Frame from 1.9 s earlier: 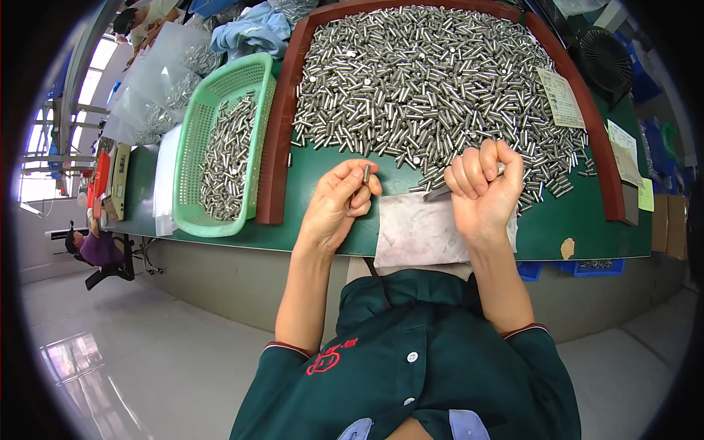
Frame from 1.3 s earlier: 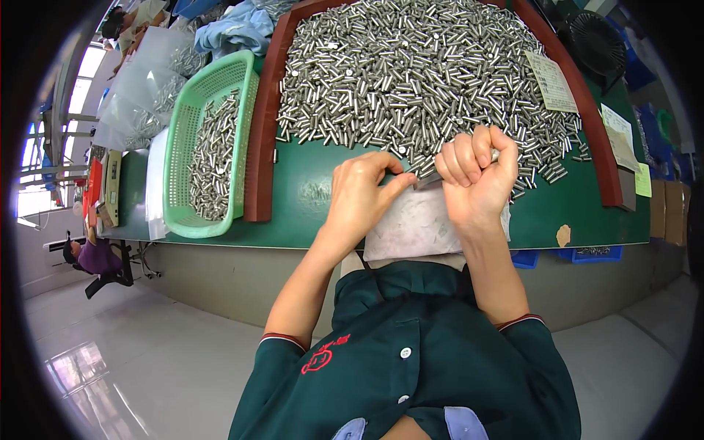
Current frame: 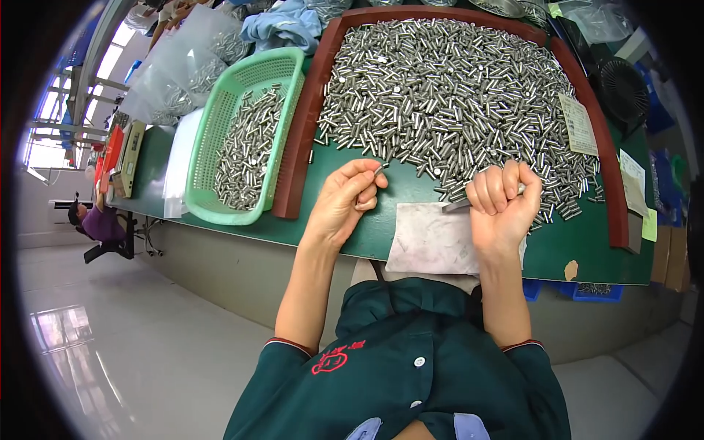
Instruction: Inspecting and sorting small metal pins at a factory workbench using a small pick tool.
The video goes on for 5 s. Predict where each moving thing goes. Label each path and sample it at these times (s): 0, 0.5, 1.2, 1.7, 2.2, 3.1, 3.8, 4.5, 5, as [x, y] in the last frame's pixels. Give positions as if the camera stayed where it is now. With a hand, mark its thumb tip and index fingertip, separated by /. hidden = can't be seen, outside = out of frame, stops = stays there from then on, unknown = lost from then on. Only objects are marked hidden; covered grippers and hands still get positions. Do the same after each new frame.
metal pick tool: [459, 205] [458, 206] [439, 215] [437, 215] [434, 215] [457, 200] [460, 205] [475, 199] [477, 200]
small metal pin: [378, 169] [378, 174] [416, 219] [416, 218] [416, 219] [295, 179] hidden hidden hidden
left hand: [368, 174]/[376, 167] [369, 171]/[379, 171] [411, 222]/[403, 221] [412, 220]/[403, 221] [411, 222]/[402, 222] [278, 173]/[294, 178] [273, 198]/[262, 187] [382, 173]/[375, 171] [354, 162]/[352, 160]
right hand: [520, 165]/[511, 196] [519, 165]/[510, 196] [485, 168]/[480, 204] unknown

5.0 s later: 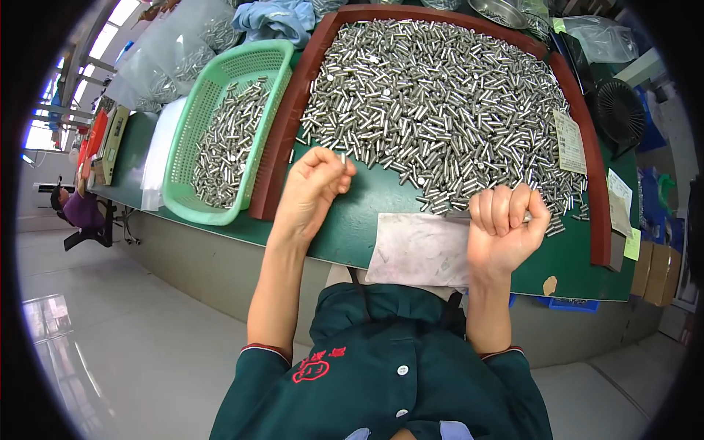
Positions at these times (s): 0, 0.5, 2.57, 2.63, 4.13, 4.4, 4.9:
left hand: [337, 166]/[335, 163] [377, 167]/[360, 163] [364, 173]/[350, 170] [362, 172]/[350, 173] [348, 167]/[341, 162] [353, 168]/[344, 166] [347, 163]/[352, 168]

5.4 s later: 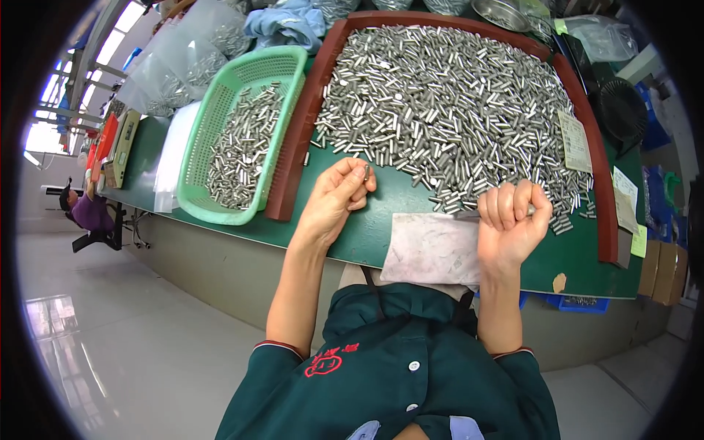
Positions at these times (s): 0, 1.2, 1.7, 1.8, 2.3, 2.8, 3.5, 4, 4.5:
metal pick tool: [470, 214] [427, 226] [424, 225] [425, 226] [467, 215] hidden hidden hidden hidden
small metal pin: [366, 172] [407, 229] [407, 229] [409, 228] [369, 201] hidden hidden hidden hidden
left hand: [361, 169]/[368, 175] [401, 231]/[394, 231] [402, 231]/[394, 232] [403, 231]/[396, 230] [361, 197]/[370, 193] [331, 154]/[338, 173] [341, 159]/[351, 163] [358, 175]/[364, 165] [354, 174]/[364, 166]
right hand: [537, 183]/[519, 216] [469, 184]/[461, 220] [461, 186]/[453, 223] [455, 186]/[447, 223] [535, 178]/[526, 214] unknown

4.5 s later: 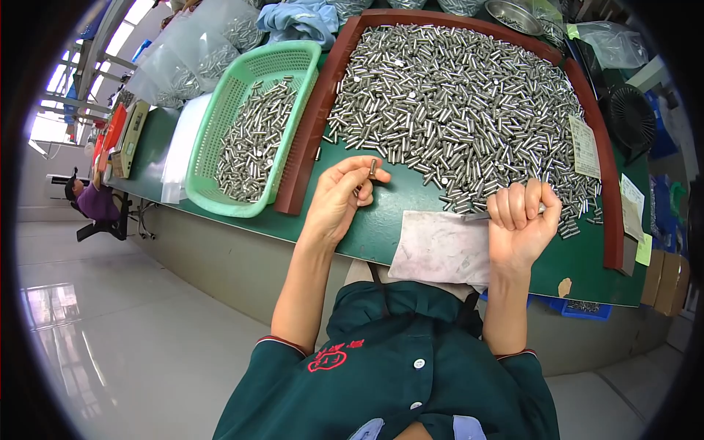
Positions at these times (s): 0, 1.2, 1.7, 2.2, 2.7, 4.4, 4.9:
metal pick tool: hidden [435, 225] [432, 227] [441, 226] [482, 213] hidden [481, 217]
small metal pin: [373, 168] [415, 227] [414, 228] [418, 223] [377, 181] hidden hidden
left hand: [366, 170]/[376, 162] [407, 230]/[401, 229] [407, 230]/[400, 229] [411, 229]/[405, 226] [369, 173]/[382, 176] [367, 162]/[381, 168] [356, 161]/[352, 154]

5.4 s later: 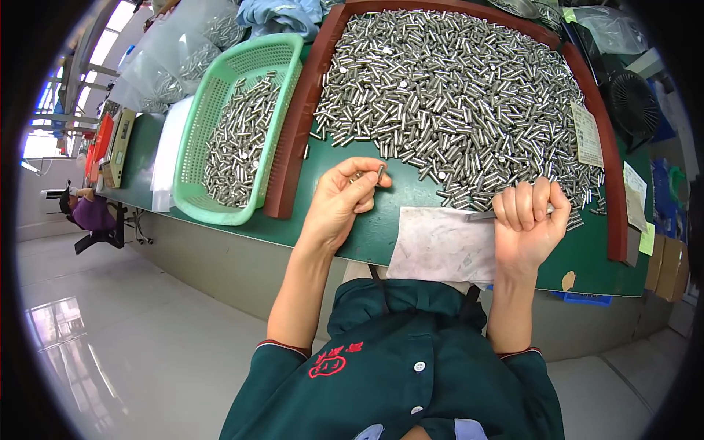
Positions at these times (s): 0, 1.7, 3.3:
small metal pin: [381, 172] [414, 224] hidden
left hand: [373, 175]/[380, 171] [406, 228]/[399, 226] [371, 162]/[371, 155]

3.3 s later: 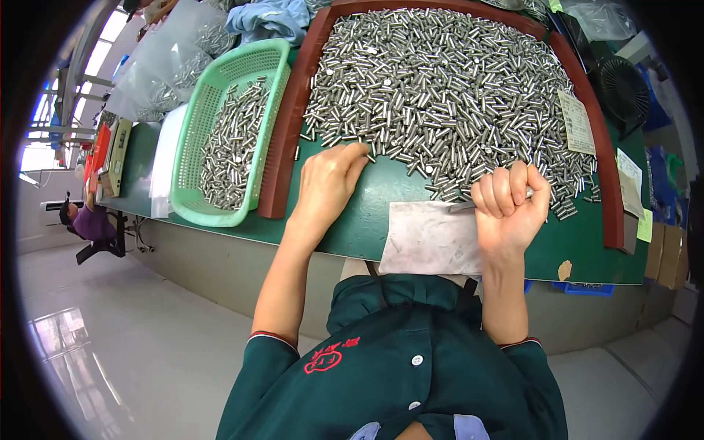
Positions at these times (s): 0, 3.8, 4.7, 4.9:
metal pick tool: [464, 206] [461, 207] [422, 220] [423, 220]
small metal pin: hidden [376, 181] [404, 221] [405, 222]
left hand: [359, 159]/[359, 152] [370, 184]/[372, 179] [395, 224]/[394, 220] [395, 225]/[395, 220]
right hand: [530, 165]/[519, 201] [525, 165]/[516, 199] [465, 173]/[458, 211] [466, 173]/[459, 211]

